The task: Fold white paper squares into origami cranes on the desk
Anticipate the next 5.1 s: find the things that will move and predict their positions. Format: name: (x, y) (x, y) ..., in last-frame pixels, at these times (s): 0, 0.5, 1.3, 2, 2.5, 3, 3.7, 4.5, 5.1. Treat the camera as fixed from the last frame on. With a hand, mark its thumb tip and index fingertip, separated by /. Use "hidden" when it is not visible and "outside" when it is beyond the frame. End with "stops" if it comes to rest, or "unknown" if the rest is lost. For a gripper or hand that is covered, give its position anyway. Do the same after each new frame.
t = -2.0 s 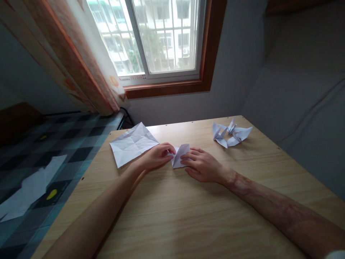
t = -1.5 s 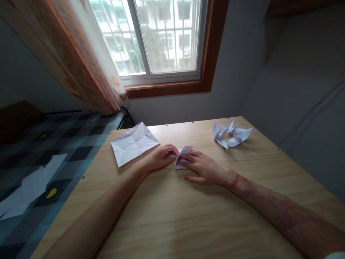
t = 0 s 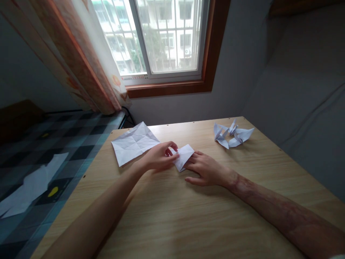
left hand: (181, 156)/(178, 152) (173, 153)/(175, 148) (171, 148)/(170, 150) (168, 146)/(167, 146) (177, 150)/(172, 147) (168, 148)/(168, 145) (169, 150)/(169, 147) (174, 147)/(172, 146) (181, 156)/(181, 152)
right hand: (186, 180)/(179, 168) (187, 180)/(179, 165) (188, 171)/(182, 166) (191, 162)/(182, 157) (190, 163)/(181, 158) (190, 163)/(184, 162) (189, 164)/(180, 152) (187, 169)/(180, 161) (190, 163)/(183, 154)

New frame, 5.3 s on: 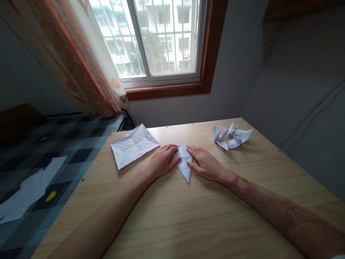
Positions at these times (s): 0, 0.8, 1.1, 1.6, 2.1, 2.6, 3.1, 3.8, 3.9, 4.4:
left hand: (181, 159)/(182, 153) (182, 161)/(187, 158) (185, 169)/(187, 161) (183, 166)/(187, 164) (183, 175)/(187, 165) (178, 165)/(185, 163) (181, 161)/(181, 163) (177, 159)/(183, 160) stops
right hand: (188, 164)/(183, 149) (191, 161)/(184, 149) (191, 159)/(186, 148) (191, 158)/(191, 150) (195, 154)/(195, 151) (193, 156)/(188, 152) (190, 159)/(188, 159) (191, 158)/(187, 157) (191, 158)/(186, 155) (191, 159)/(190, 161)

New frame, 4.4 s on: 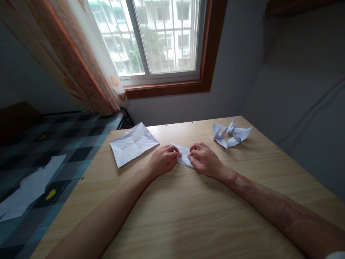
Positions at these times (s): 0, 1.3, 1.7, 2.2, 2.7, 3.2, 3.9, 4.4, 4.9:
right hand: (190, 157)/(189, 159) (188, 162)/(187, 159) (188, 158)/(187, 159) (191, 155)/(185, 156) (192, 159)/(185, 159) (187, 163)/(185, 159) (192, 163)/(185, 158) (192, 154)/(187, 155) (192, 149)/(190, 150)

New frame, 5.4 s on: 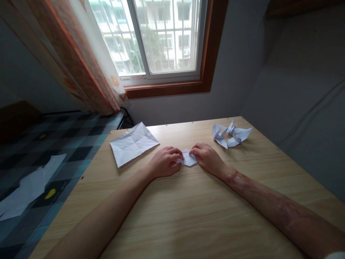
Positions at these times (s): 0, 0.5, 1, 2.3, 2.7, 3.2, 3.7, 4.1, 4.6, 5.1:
left hand: (181, 163)/(184, 161) (182, 159)/(180, 160) (180, 157)/(182, 157) (181, 155)/(181, 157) (182, 159)/(186, 158) (178, 157)/(183, 159) (181, 160)/(183, 161) (178, 160)/(186, 160) stops
right hand: (195, 153)/(190, 156) (189, 165)/(187, 162) (191, 157)/(189, 158) (191, 160)/(187, 161) (191, 164)/(186, 161) (189, 163)/(186, 160) (189, 157)/(188, 158) (190, 157)/(187, 157) (189, 159)/(186, 158) (188, 165)/(183, 159)

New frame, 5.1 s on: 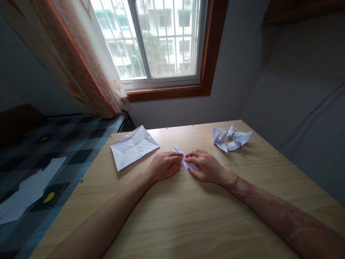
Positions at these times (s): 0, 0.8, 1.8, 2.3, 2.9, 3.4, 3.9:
left hand: (179, 164)/(185, 162) (181, 162)/(181, 146) (181, 164)/(186, 152) (180, 168)/(186, 161) (183, 165)/(181, 167) (184, 161)/(178, 165) (184, 162)/(177, 164)
right hand: (189, 168)/(183, 163) (188, 171)/(180, 163) (191, 165)/(181, 164) (192, 172)/(182, 165) (188, 163)/(186, 165) (190, 162)/(185, 150) (190, 162)/(185, 156)

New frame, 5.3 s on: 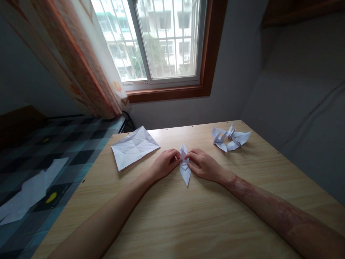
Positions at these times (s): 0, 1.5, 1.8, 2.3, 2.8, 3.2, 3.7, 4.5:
left hand: (182, 161)/(180, 162) (181, 162)/(181, 161) (181, 161)/(181, 161) (181, 162)/(181, 161) (183, 164)/(188, 161) (178, 171)/(185, 161) (181, 164)/(178, 160) (181, 161)/(180, 160)
right hand: (189, 165)/(184, 161) (188, 166)/(184, 167) (187, 167)/(186, 167) (189, 164)/(190, 168) (190, 165)/(189, 166) (193, 173)/(182, 162) (191, 173)/(180, 160) (189, 163)/(184, 160)

